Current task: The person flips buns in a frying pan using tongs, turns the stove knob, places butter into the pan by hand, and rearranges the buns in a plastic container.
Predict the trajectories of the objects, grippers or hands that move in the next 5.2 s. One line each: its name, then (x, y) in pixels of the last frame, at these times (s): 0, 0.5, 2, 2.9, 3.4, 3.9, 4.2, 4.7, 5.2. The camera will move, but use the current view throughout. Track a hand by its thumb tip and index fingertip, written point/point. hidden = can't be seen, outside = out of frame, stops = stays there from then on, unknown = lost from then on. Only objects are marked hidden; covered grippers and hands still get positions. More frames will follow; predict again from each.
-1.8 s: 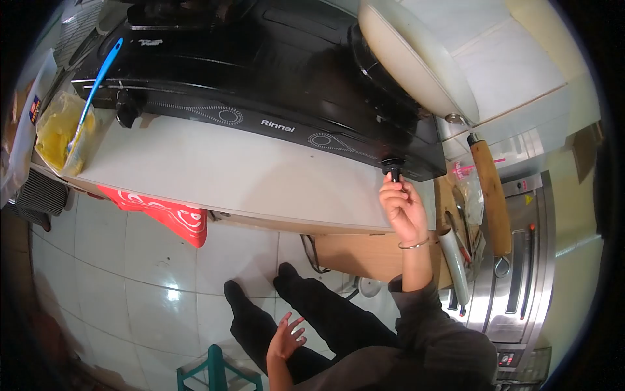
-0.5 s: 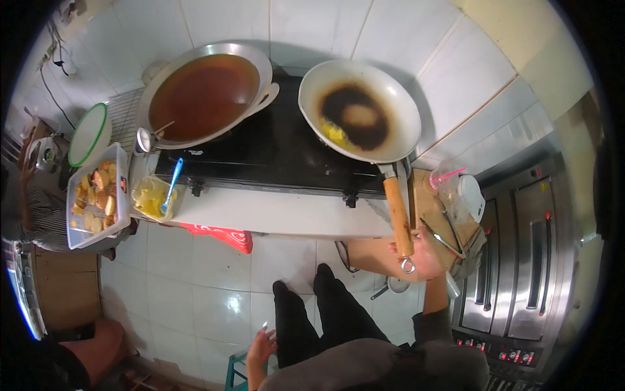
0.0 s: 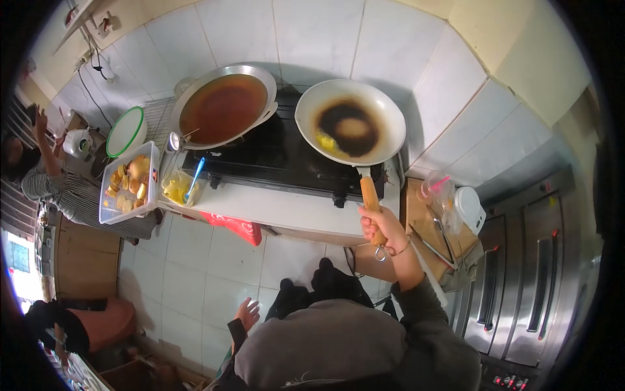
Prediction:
white frying pan with wooden handle: (350, 122) (358, 120) (357, 120) (358, 119) (361, 115) (355, 134) (347, 130) (361, 113) (362, 100)
right hand: (363, 213)/(365, 214) (396, 213)/(393, 209) (374, 244)/(376, 235) (378, 227)/(380, 218) (384, 236)/(387, 223) (405, 233)/(401, 225) (402, 220)/(398, 213) (399, 228)/(400, 215) (386, 232)/(383, 217)

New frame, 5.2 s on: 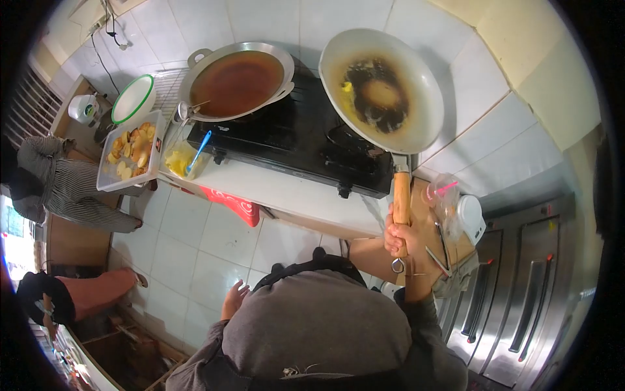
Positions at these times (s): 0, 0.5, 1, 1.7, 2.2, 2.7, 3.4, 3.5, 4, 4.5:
white frying pan with wooden handle: (381, 92) (373, 99) (375, 102) (375, 123) (379, 116) (378, 111) (366, 109) (365, 109) stops
left hand: (238, 282)/(243, 281) (241, 286)/(245, 286) (244, 284)/(248, 284) (248, 288)/(251, 287) (244, 292)/(246, 289) (249, 287)/(250, 284) (259, 290)/(260, 287) (257, 291)/(257, 284) (232, 266)/(235, 265) (228, 266)/(232, 265)
right hand: (392, 229)/(391, 213) (409, 221)/(402, 207) (410, 222)/(407, 212) (416, 233)/(414, 221) (395, 241)/(392, 224) (385, 225)/(386, 211) (376, 204)/(373, 200) (373, 198)/(372, 198) (350, 210)/(355, 207) (350, 208)/(353, 204)

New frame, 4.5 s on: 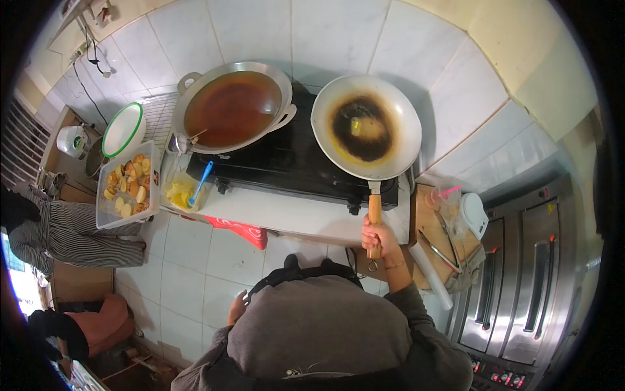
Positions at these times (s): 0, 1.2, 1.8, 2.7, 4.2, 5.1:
left hand: (243, 292)/(247, 291) (244, 286)/(247, 286) (246, 287)/(246, 285) (250, 300)/(250, 301) (117, 219)/(112, 217) (122, 184)/(120, 181)
right hand: (366, 227)/(368, 223) (401, 212)/(400, 210) (400, 213)/(400, 211) (397, 221)/(395, 217) (265, 275)/(272, 272) (236, 269)/(245, 267)

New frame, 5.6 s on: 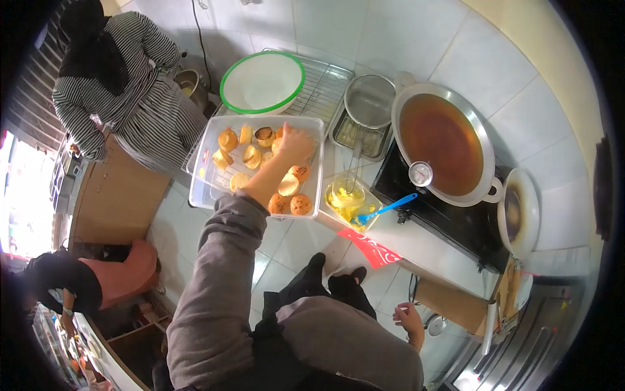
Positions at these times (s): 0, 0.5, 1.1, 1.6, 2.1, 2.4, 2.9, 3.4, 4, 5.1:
pale golden sliced bun: (305, 147) (308, 145) (310, 132) (431, 298) (540, 278) (522, 213) (512, 207) stops
golden bun: (287, 135) (287, 135) (287, 135) (287, 135) (287, 135) (287, 135) (287, 135) (288, 131) (291, 125) (306, 153)
left hand: (304, 159)/(306, 143) (305, 150)/(305, 134) (307, 139)/(306, 123) (418, 305)/(441, 283) (470, 308)/(483, 292) (428, 310)/(431, 294) (282, 154)/(276, 152) (294, 134)/(279, 127) (291, 126)/(278, 129) (238, 193)/(233, 185)
right hand: (396, 309)/(399, 306) (395, 309)/(397, 307) (395, 314)/(397, 314) (441, 283)/(416, 281) (537, 284)/(545, 267) (518, 212)/(526, 205) (558, 266)/(564, 244) (507, 323)/(510, 305) (503, 305)/(503, 288) (303, 193)/(298, 178)

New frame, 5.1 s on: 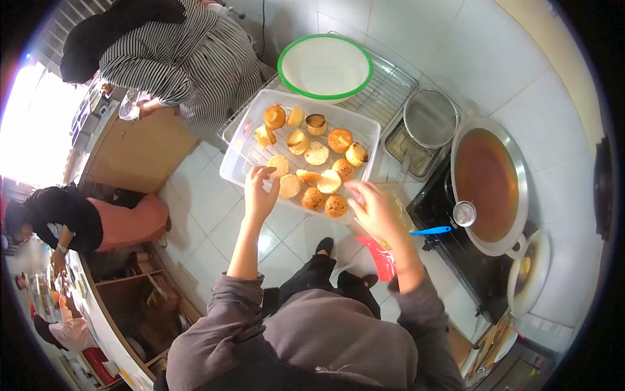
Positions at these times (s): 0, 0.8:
browned bun: (309, 177) (478, 304)
left hand: (277, 180)/(274, 170) (283, 176)/(278, 158)
right hand: (351, 201)/(350, 185) (485, 317)/(500, 294)

